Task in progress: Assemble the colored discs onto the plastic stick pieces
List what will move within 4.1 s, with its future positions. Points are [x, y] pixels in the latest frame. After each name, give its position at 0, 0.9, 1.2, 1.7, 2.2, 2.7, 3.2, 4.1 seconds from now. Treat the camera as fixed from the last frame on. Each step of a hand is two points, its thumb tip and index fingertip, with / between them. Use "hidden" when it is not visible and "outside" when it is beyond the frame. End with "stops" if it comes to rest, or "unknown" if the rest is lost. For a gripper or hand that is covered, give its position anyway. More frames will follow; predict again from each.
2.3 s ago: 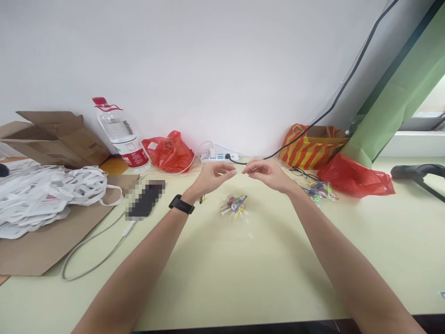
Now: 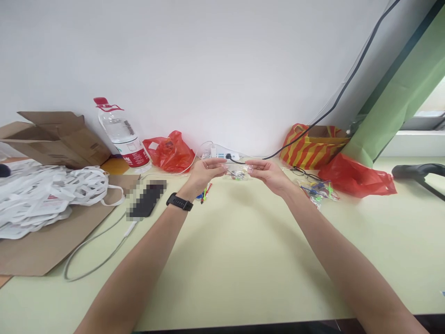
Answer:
clear plastic bag of colored parts: [238, 173] [237, 180] [237, 185] [236, 189] [235, 188] [235, 183] [237, 185] [242, 191]
left hand: [229, 168]/[227, 162] [231, 166]/[227, 169] [231, 165]/[227, 172] [235, 178]/[233, 175] [229, 172]/[230, 170] [229, 172]/[226, 172] [231, 171]/[228, 170] [225, 173]/[224, 175]
right hand: [248, 172]/[246, 164] [248, 165]/[250, 167] [247, 168]/[248, 171] [245, 175]/[243, 173] [248, 172]/[246, 169] [245, 171]/[244, 170] [248, 170]/[248, 169] [252, 176]/[253, 179]

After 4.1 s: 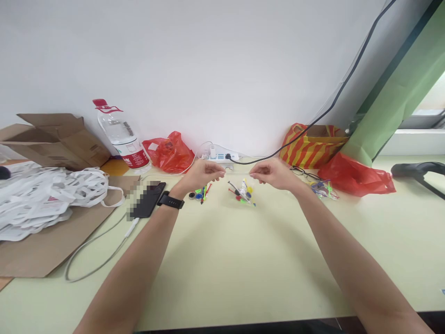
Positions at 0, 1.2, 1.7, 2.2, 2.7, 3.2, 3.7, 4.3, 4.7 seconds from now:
yellow disc: hidden [239, 213] [246, 222] [246, 222] [245, 224] [239, 214] [238, 212] [229, 202] [233, 208]
yellow arrow stick: hidden hidden hidden hidden [249, 203] hidden hidden [240, 201] [226, 212]
black disc: [192, 195] [219, 216] hidden hidden hidden hidden hidden hidden hidden
black arrow stick: hidden [230, 225] [238, 235] stops
red disc: hidden hidden [226, 216] [221, 208] hidden hidden hidden hidden [216, 197]
red arrow stick: hidden [242, 222] [262, 243] stops
green disc: [198, 191] [229, 214] [224, 214] [218, 214] hidden hidden hidden hidden hidden
green arrow stick: hidden [244, 221] [256, 247] stops
blue arrow stick: hidden [244, 217] [252, 226] [263, 236] stops
left hand: [224, 173]/[223, 175] [230, 217]/[236, 205] [235, 221]/[238, 216] [230, 213]/[233, 204] [245, 232]/[251, 226] [240, 219]/[241, 212] [242, 217]/[240, 211] [234, 210]/[232, 202] [239, 215]/[239, 208]
right hand: [252, 176]/[253, 179] [252, 211]/[243, 210] [254, 221]/[252, 223] [254, 218]/[255, 220] [256, 206]/[257, 210] [247, 217]/[250, 220] [254, 201]/[256, 203] [247, 205]/[244, 202] [240, 215]/[238, 215]

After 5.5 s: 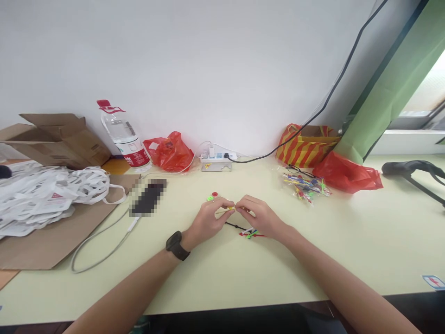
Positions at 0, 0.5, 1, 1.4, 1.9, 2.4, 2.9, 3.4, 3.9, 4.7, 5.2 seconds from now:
yellow disc: [232, 209] [233, 208] [230, 203] [236, 204] [237, 206] [249, 202] [253, 201] [257, 200] stops
yellow arrow stick: [231, 210] [231, 212] [232, 204] [238, 212] [238, 208] [251, 206] [253, 202] [256, 198] stops
black disc: hidden hidden hidden hidden hidden [208, 207] [206, 209] [216, 204] [218, 210] [231, 211] [228, 210]
black arrow stick: [235, 225] [235, 225] [235, 225] [235, 225] [235, 225] [235, 225] [235, 225] [233, 220] [240, 200] [236, 211] [227, 212]
left hand: [233, 211]/[235, 207] [233, 209]/[234, 208] [230, 205]/[229, 200] [235, 208]/[233, 205] [238, 215]/[236, 204] [223, 203]/[223, 201] [209, 206]/[205, 205] [220, 214]/[216, 210] [225, 219]/[217, 214] [236, 215]/[235, 210] [234, 214]/[229, 213]
right hand: [240, 210]/[237, 214] [241, 206]/[237, 209] [250, 194]/[260, 219] [238, 202]/[241, 211] [237, 207]/[243, 213] [249, 203]/[255, 208] [249, 207]/[253, 211] [241, 224]/[242, 225] [248, 205]/[248, 207] [238, 211]/[234, 212] [239, 212]/[235, 214]

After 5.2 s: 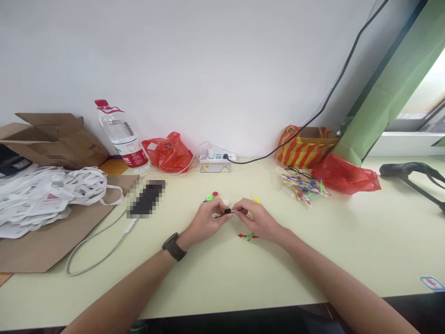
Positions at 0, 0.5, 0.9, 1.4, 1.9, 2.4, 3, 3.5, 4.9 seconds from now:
black disc: [227, 212] [231, 209] [233, 208] [229, 202] [208, 184] [187, 177] [250, 218] stops
black arrow stick: [226, 213] [229, 213] [234, 210] [231, 204] [208, 182] [188, 177] [247, 217] stops
white disc: [226, 201] [226, 201] [226, 201] [226, 201] [226, 201] [226, 201] [225, 203] [226, 208] [232, 210]
white arrow stick: [253, 228] [253, 228] [253, 228] [253, 228] [253, 222] [253, 222] [263, 185] [243, 200] [236, 210]
left hand: [233, 215]/[228, 214] [232, 211]/[229, 213] [233, 213]/[230, 211] [229, 206]/[228, 199] [206, 186]/[203, 185] [190, 178]/[185, 180] [227, 211]/[230, 201] [229, 212]/[226, 209] [235, 216]/[237, 210]
right hand: [238, 213]/[234, 215] [240, 207]/[236, 208] [245, 203]/[242, 195] [242, 201]/[245, 212] [261, 217]/[259, 219] [261, 220]/[259, 222] [270, 189]/[271, 191] [247, 201]/[248, 201] [238, 213]/[239, 216]

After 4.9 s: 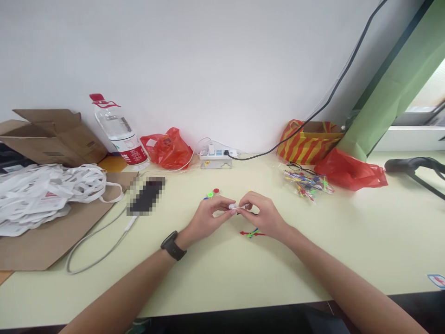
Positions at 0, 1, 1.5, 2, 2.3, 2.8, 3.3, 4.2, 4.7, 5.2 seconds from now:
white disc: [233, 207] [230, 202] [230, 203] [229, 201] [234, 206] [237, 208] [243, 206] [254, 203] stops
white arrow stick: [238, 207] [232, 211] [231, 208] [231, 203] [235, 206] [241, 216] [249, 198] [246, 202] stops
red disc: [216, 190] [216, 190] [216, 190] [216, 190] [216, 190] [216, 190] [220, 194] [227, 201] [229, 204] [229, 206]
red arrow stick: [254, 234] [254, 234] [254, 234] [254, 234] [254, 234] [254, 234] [254, 234] [241, 228] [238, 220] [236, 219]
green arrow stick: [252, 233] [252, 233] [252, 233] [252, 233] [252, 233] [252, 233] [252, 233] [248, 228] [240, 216] [238, 219]
left hand: [237, 213]/[238, 206] [231, 207]/[232, 200] [230, 206]/[230, 201] [231, 206]/[229, 200] [232, 210]/[232, 203] [237, 215]/[235, 207] [221, 203]/[222, 189] [228, 206]/[231, 197] [232, 208]/[232, 202] [233, 210]/[234, 207]
right hand: [240, 210]/[241, 212] [248, 204]/[247, 180] [251, 193]/[247, 194] [244, 199]/[246, 206] [236, 206]/[239, 212] [235, 210]/[238, 214] [257, 199]/[256, 203] [257, 231]/[256, 233] [251, 219]/[250, 224] [250, 225]/[250, 228]

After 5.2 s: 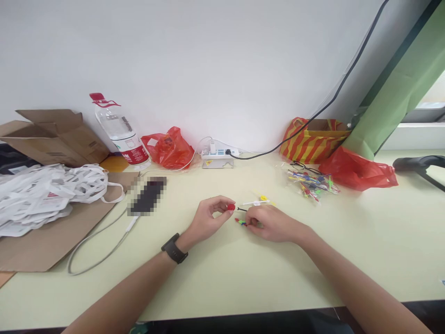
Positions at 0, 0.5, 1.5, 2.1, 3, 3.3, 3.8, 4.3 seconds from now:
red disc: [231, 207] [231, 205] [236, 211] [232, 208] [231, 200] [225, 197] [226, 200] [225, 206]
red arrow stick: [239, 221] [236, 218] [237, 214] [228, 212] [233, 200] [228, 198] [227, 200] [231, 205]
left hand: [235, 211]/[236, 208] [235, 208]/[236, 203] [238, 210]/[242, 207] [231, 202]/[232, 208] [230, 202]/[230, 197] [228, 199]/[224, 197] [227, 201]/[225, 200] [223, 205]/[223, 194]
right hand: [253, 226]/[252, 230] [248, 225]/[247, 224] [246, 212]/[234, 213] [243, 208]/[240, 208] [254, 195]/[263, 228] [251, 194]/[252, 217] [245, 202]/[254, 220] [250, 221]/[252, 225]

